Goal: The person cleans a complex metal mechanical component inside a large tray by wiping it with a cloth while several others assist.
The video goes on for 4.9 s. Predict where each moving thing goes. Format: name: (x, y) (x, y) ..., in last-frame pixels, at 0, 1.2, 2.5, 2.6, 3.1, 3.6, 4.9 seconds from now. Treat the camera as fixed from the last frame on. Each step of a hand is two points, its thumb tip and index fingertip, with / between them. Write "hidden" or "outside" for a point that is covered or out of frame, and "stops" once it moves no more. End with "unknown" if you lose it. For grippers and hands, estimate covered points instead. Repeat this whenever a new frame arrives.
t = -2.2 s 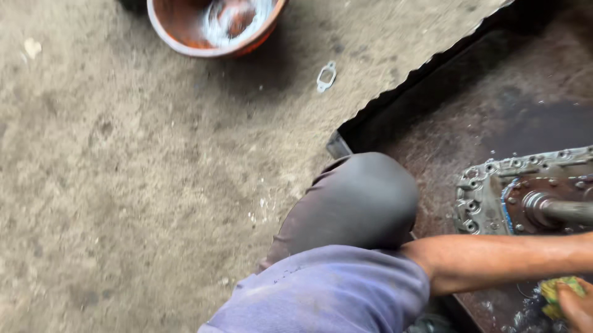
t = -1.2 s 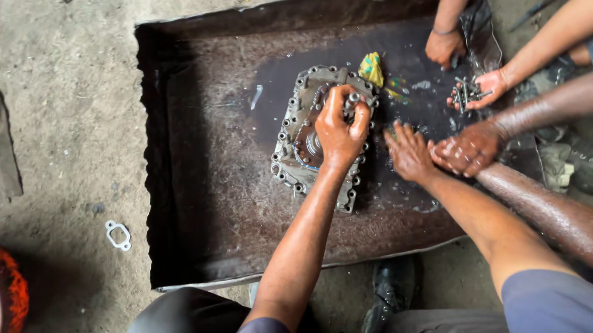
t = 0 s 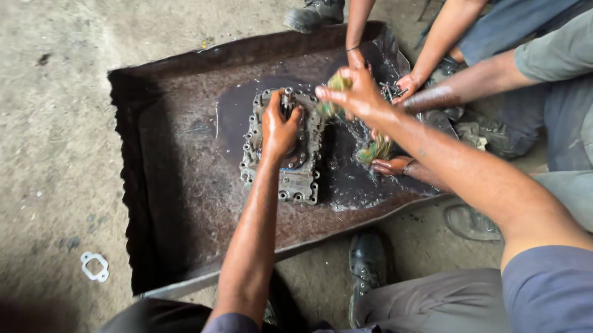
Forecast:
yellow-green cloth rag: (334, 94) (320, 67) (316, 115) (319, 114) (321, 117) (319, 116) (310, 125)
metal gearbox cover with splined shaft: (283, 148) (288, 141) (293, 150) stops
left hand: (302, 109)/(288, 94) (288, 114)/(283, 105) (313, 98)/(306, 96) (311, 102)/(306, 96) (306, 105)/(306, 97) (310, 102)/(305, 92) (303, 105)/(301, 93)
right hand: (318, 92)/(329, 92) (321, 50)/(316, 53) (291, 118)/(307, 99) (291, 116)/(304, 99) (308, 132)/(307, 105) (322, 121)/(315, 100) (307, 136)/(305, 124)

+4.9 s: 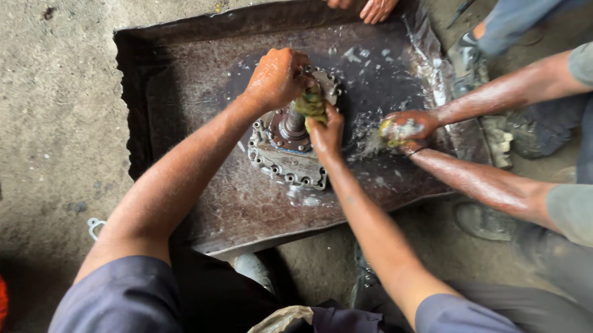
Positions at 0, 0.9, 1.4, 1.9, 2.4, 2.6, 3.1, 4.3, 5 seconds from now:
yellow-green cloth rag: (311, 105) (275, 138) (280, 126) (285, 142) (290, 117) (290, 116) (289, 122) (276, 133) (273, 132)
metal gearbox cover with splined shaft: (293, 130) (305, 127) (305, 127) (288, 136) (283, 131) (284, 132) (285, 129) (279, 133) (274, 130)
left hand: (307, 82)/(306, 68) (300, 114)/(292, 114) (277, 74)/(283, 81) (297, 108)/(306, 93) (292, 111)/(289, 107) (296, 116)/(291, 115) (292, 107)/(288, 103) (285, 94)/(287, 99) (301, 79)/(302, 82)
right hand: (308, 116)/(306, 103) (280, 155)/(301, 109) (323, 101)/(327, 98) (299, 93)/(300, 79) (301, 96)/(303, 77) (302, 93)/(305, 76) (300, 90)/(303, 74) (296, 89)/(299, 63) (290, 90)/(291, 58)

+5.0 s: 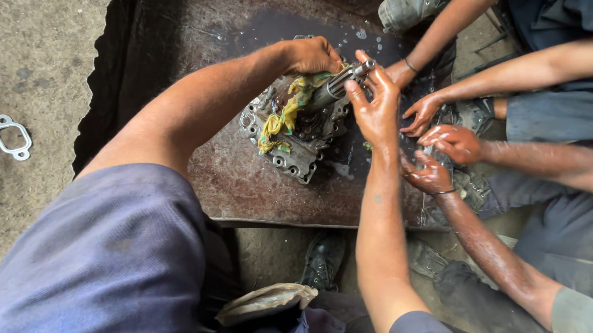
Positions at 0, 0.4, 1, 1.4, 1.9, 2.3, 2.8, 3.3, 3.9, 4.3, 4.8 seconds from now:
yellow-green cloth rag: (289, 111) (289, 108) (286, 112) (284, 112) (282, 106) (280, 109) (284, 107) (278, 116) (292, 111) (328, 131) (361, 138)
left hand: (342, 74)/(340, 78) (322, 78)/(324, 81) (328, 77)/(327, 84) (332, 75)/(331, 84) (323, 73)/(315, 83) (331, 71)/(327, 80) (325, 74)/(326, 82) (349, 77)/(342, 86) (319, 86)/(318, 90) (336, 134)/(337, 132) (411, 130)/(416, 114)
right hand: (345, 83)/(360, 53) (346, 71)/(355, 64) (339, 71)/(353, 65) (345, 84)/(348, 53) (345, 81)/(358, 61) (340, 78)/(347, 53) (344, 83)/(355, 57) (344, 84)/(343, 60) (348, 81)/(350, 58) (365, 95)/(367, 81) (390, 123)/(377, 115)

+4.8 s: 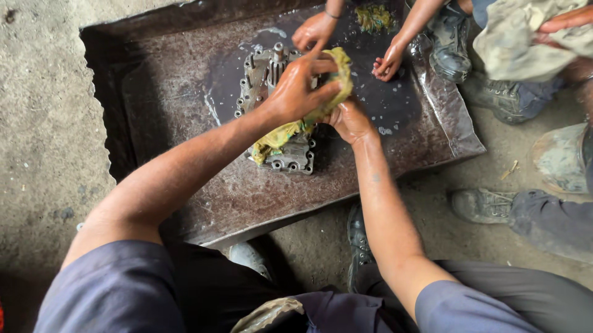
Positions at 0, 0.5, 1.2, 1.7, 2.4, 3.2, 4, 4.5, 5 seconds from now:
yellow-green cloth rag: (310, 116) (370, 96) (407, 96) (375, 98) (361, 131) (333, 104) (261, 59) (279, 71) (281, 100)
metal gearbox cover with splined shaft: (276, 111) (276, 111) (274, 113) (273, 112) (273, 111) (271, 112) (268, 123) (267, 125) (263, 121)
left hand: (339, 85)/(337, 68) (381, 30)/(379, 20) (295, 52)/(289, 39) (293, 42)/(285, 48) (295, 42)/(291, 45) (281, 85)/(285, 55) (280, 84)/(274, 60) (268, 86)/(268, 74) (267, 82)/(279, 56)
right hand: (333, 87)/(321, 85) (407, 37)/(385, 35) (436, 31)/(422, 43) (403, 61)/(395, 64) (339, 127)/(347, 110) (353, 70)/(345, 75) (244, 55)/(255, 57) (288, 46)/(285, 53) (285, 100)/(282, 94)

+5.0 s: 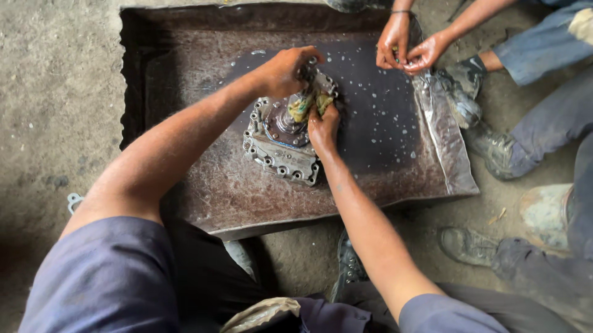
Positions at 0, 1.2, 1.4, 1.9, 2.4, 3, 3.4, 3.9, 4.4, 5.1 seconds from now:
yellow-green cloth rag: (309, 105) (317, 115) (321, 114) (306, 131) (303, 133) (302, 146) stops
left hand: (303, 85)/(319, 62) (322, 70)/(305, 68) (303, 47)/(294, 70) (305, 97)/(305, 96) (303, 98)/(304, 92) (301, 90)/(303, 88) (304, 91)/(301, 92) (306, 84)/(300, 86) (300, 77)/(298, 68) (307, 82)/(308, 72)
right hand: (314, 105)/(311, 99) (323, 97)/(323, 99) (324, 101)/(328, 96) (316, 105)/(316, 96) (309, 106)/(311, 98) (306, 100)/(311, 91) (310, 100)/(313, 91) (314, 99)/(316, 93) (318, 90)/(320, 91) (317, 90)/(320, 88)

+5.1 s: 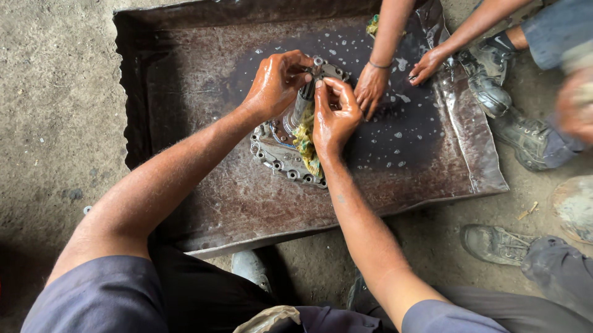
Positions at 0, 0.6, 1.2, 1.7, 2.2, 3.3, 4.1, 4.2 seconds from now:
right hand: (320, 84)/(324, 81) (316, 96)/(318, 96) (320, 91)/(320, 85) (317, 90)/(320, 86) (319, 83)/(322, 82) (315, 102)/(318, 98) (320, 93)/(322, 86) (324, 88)/(326, 83)

